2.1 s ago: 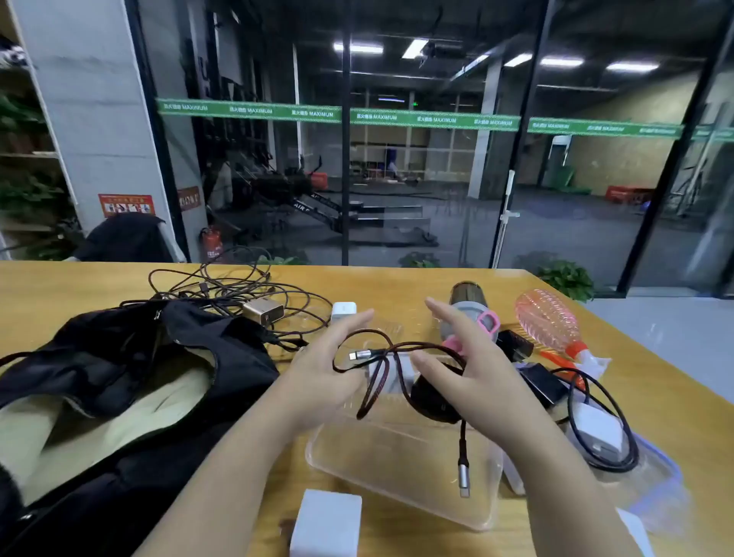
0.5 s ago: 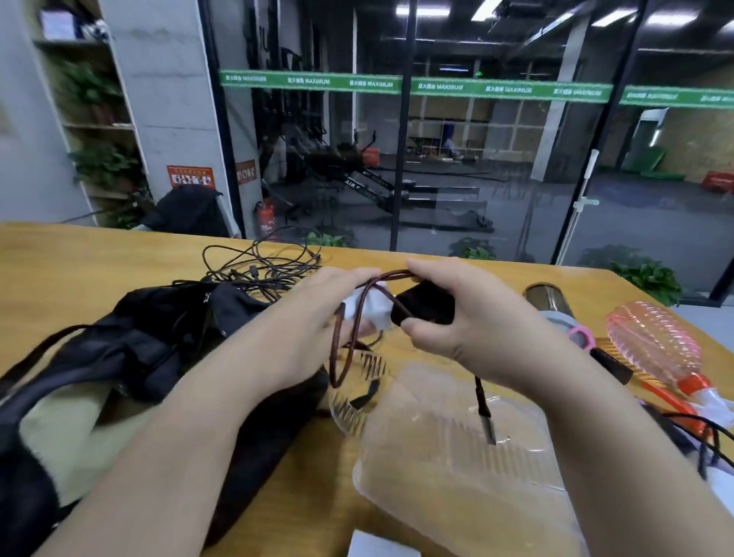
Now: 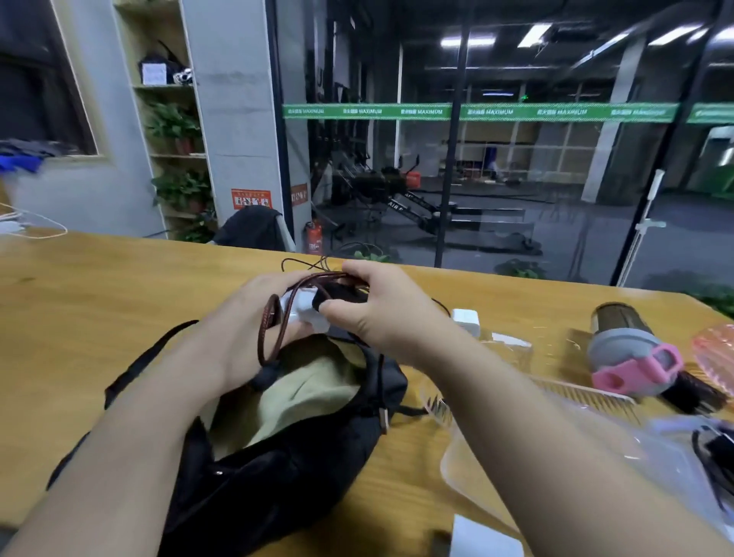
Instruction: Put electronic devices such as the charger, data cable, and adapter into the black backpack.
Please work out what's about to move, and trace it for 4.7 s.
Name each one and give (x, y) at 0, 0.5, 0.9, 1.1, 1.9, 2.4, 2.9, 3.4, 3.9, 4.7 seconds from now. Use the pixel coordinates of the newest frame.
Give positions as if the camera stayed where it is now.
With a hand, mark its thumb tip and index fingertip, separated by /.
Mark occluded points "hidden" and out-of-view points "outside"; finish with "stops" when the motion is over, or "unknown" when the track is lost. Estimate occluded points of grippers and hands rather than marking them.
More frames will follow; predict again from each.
bundle of dark red cable with white and black chargers: (312, 306) (265, 337) (274, 384) (278, 390) (319, 392) (291, 395) (291, 395) (256, 412) (276, 412) (259, 404)
black backpack: (270, 442) (270, 442) (270, 442) (270, 442) (232, 418) (242, 418) (255, 430) (252, 433) (247, 434) (244, 417)
large white charger: (484, 540) (484, 540) (484, 540) (484, 540) (484, 540) (484, 540) (484, 540) (484, 540) (484, 540) outside
left hand: (338, 321)/(351, 276) (267, 350)/(273, 302) (280, 396)/(285, 343) (278, 400)/(286, 344) (327, 391)/(332, 345) (292, 379)/(302, 347) (188, 387)/(218, 386) (173, 352)/(201, 318) (257, 356)/(246, 316) (305, 403)/(305, 365)
right hand: (320, 304)/(326, 293) (275, 326)/(288, 282) (290, 404)/(296, 337) (294, 424)/(301, 343) (349, 353)/(367, 358) (367, 321)/(373, 328) (364, 327)/(364, 327) (261, 418)/(270, 398) (302, 424)/(287, 393) outside/(415, 500)

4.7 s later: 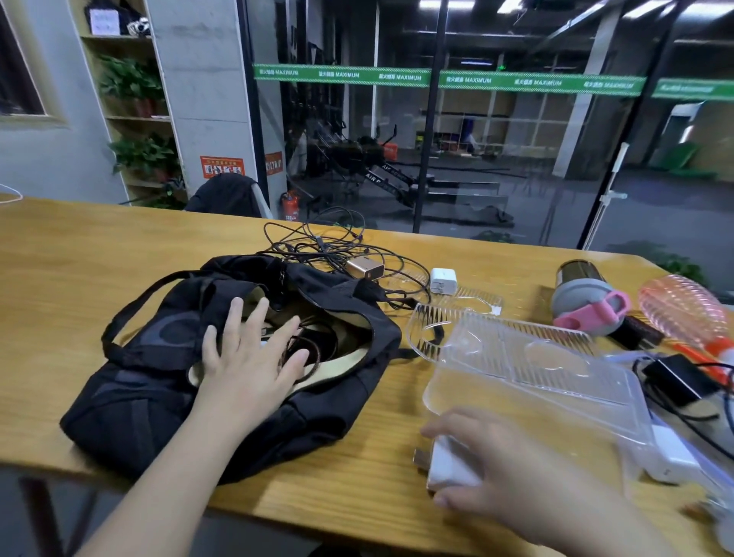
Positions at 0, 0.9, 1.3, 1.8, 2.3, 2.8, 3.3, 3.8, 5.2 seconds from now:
black backpack: (235, 365) (235, 365) (235, 365) (235, 365) (235, 365) (235, 365) (235, 365) (235, 365) (257, 386)
large white charger: (452, 465) (375, 382) (293, 318) (280, 327) stops
small white charger: (443, 280) (443, 280) (443, 280) (443, 280) (443, 280) (442, 278) (441, 276) (437, 282) (283, 324)
left hand: (299, 348)/(296, 315) (281, 339)/(274, 312) (247, 337)/(251, 310) (272, 340)/(267, 311) (289, 334)/(285, 311) (380, 269)/(381, 236) (374, 269)/(373, 244) (373, 282)/(372, 260) (208, 297)/(230, 301)
right hand: (420, 494)/(402, 419) (353, 418)/(345, 345) (279, 331)/(295, 295) (295, 333)/(294, 321) (318, 298)/(311, 291) (401, 267)/(395, 248) (436, 280)/(437, 253) (430, 286)/(432, 263) (268, 338)/(270, 295)

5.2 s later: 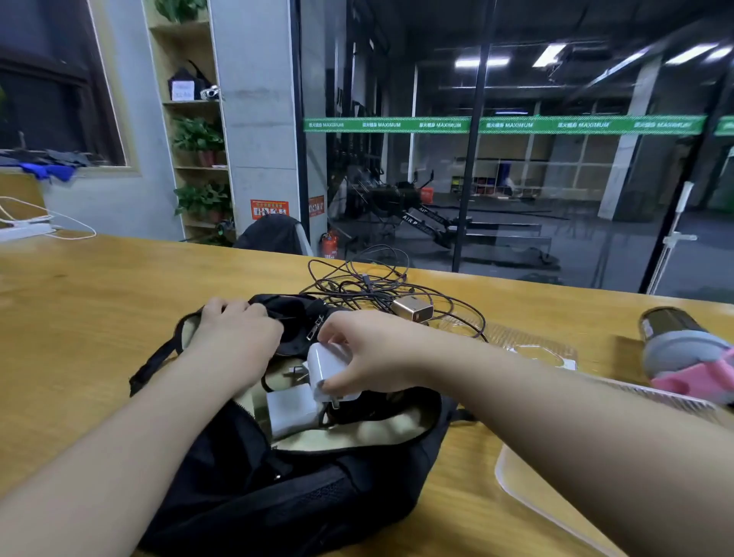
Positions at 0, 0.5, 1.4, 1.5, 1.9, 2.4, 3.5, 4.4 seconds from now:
black backpack: (292, 436) (283, 425) (285, 409) (286, 407) (283, 394) (282, 395) (270, 405) (320, 333)
small white charger: (329, 370) (297, 353) (287, 353) stops
rose gold charger: (413, 308) (413, 308) (413, 308) (410, 308) (403, 304) (399, 282) (323, 345) (324, 345)
left hand: (251, 334)/(274, 340) (268, 313)/(273, 294) (290, 340)/(292, 310) (291, 340)/(296, 309) (293, 343)/(299, 304) (285, 338)/(283, 291) (268, 338)/(271, 284) (285, 340)/(297, 298)
right hand: (314, 386)/(317, 336) (292, 351)/(307, 335) (411, 297)/(406, 273) (411, 307)/(401, 277) (408, 320)/(394, 301) (400, 296)/(386, 274) (318, 351)/(315, 317) (375, 307)/(374, 286)

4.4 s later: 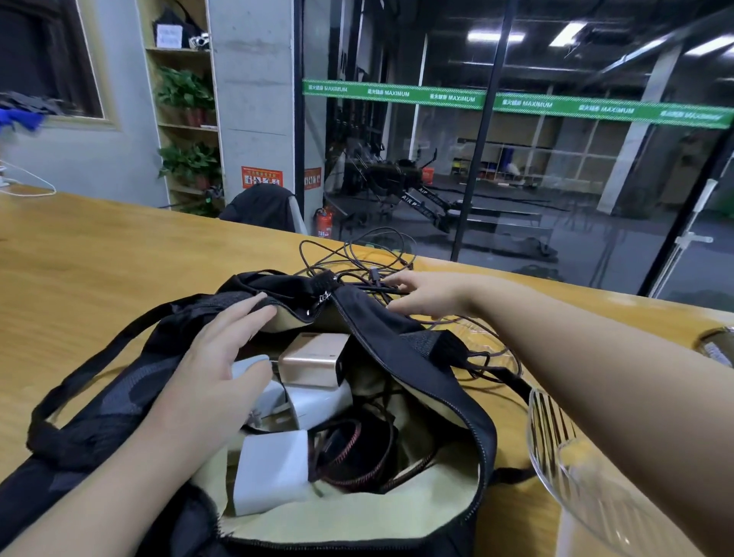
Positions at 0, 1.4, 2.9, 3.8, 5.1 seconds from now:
tangle of black cables: (369, 273) (408, 281) (405, 167) (406, 112) (378, 207)
left hand: (261, 354)/(281, 297) (387, 290)/(373, 286) outside/(358, 10) outside (395, 130)/(356, 144)
right hand: (383, 309)/(380, 280) (425, 286)/(408, 266) (492, 122)/(478, 153) (378, 123)/(389, 149) (416, 176)/(418, 185)

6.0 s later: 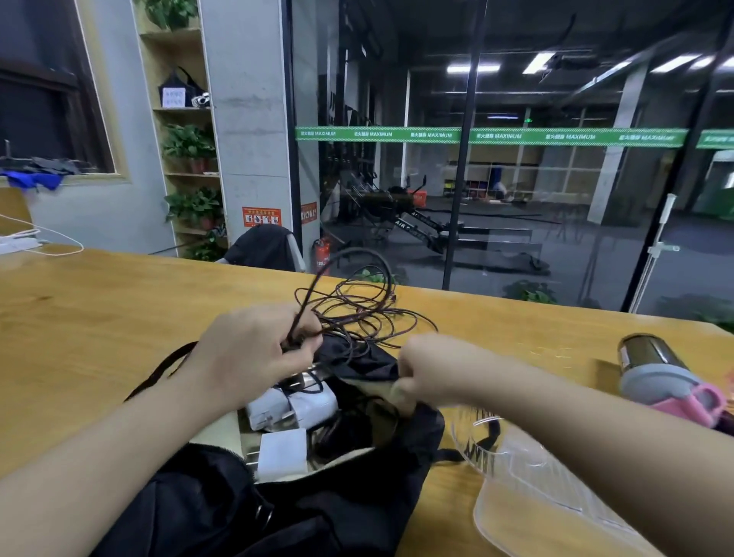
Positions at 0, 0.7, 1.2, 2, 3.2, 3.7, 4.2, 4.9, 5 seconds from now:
black backpack: (281, 459) (292, 448) (293, 448) (316, 441) (304, 438) (304, 445) (287, 441) (294, 404) (294, 404)
tangle of black cables: (349, 310) (330, 313) (331, 321) (347, 327) (331, 323) (334, 331) (335, 353) (343, 351) (345, 348)
left hand: (317, 342)/(313, 341) (264, 382)/(290, 365) (343, 410)/(352, 372) (347, 280)/(291, 288) (321, 249)/(324, 245) (338, 317)/(309, 330) (347, 398)/(355, 394) (351, 291)/(317, 283) (367, 302)/(325, 295)
right hand: (398, 379)/(420, 390) (397, 315)/(414, 334) (389, 319)/(400, 335) (385, 353)/(383, 354) (392, 336)/(401, 351) (410, 309)/(415, 323) (353, 330)/(361, 319) (398, 322)/(398, 307) (414, 349)/(417, 321)

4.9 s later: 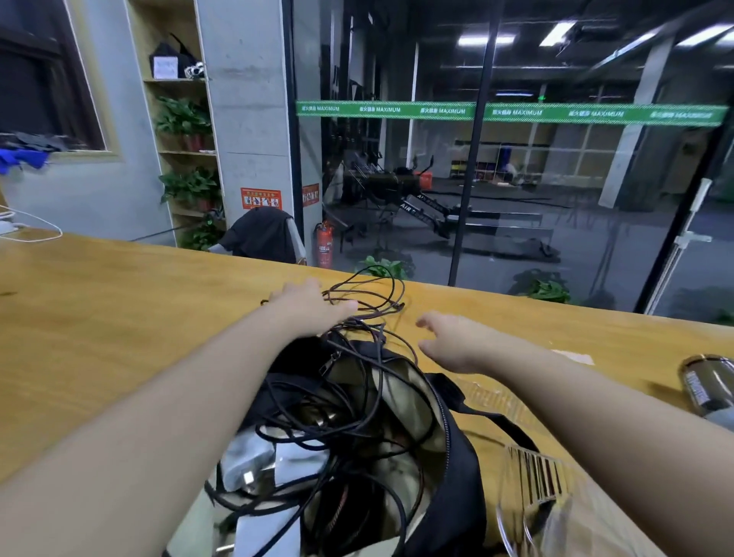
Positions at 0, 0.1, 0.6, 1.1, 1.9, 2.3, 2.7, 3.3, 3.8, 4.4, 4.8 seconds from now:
tangle of black cables: (346, 373) (349, 369) (357, 363) (352, 361) (330, 337) (324, 372) (316, 372) (310, 362) (305, 366) (305, 374) (303, 361)
left hand: (356, 300)/(315, 287) (377, 315)/(325, 301) (399, 340)/(348, 323) (356, 353)/(338, 342) (310, 226)/(320, 223) (286, 343)/(294, 334) (298, 365)/(305, 355) (288, 364)/(292, 347) (283, 364)/(288, 349) (279, 361)/(284, 344) (269, 358)/(273, 338)
right hand: (415, 339)/(413, 319) (433, 371)/(435, 334) (468, 419)/(450, 359) (467, 419)/(450, 360) (468, 417)/(450, 359) (465, 415)/(450, 359) (390, 341)/(392, 265) (345, 364)/(331, 298) (345, 355)/(354, 276) (333, 362)/(328, 327) (366, 312)/(348, 273)

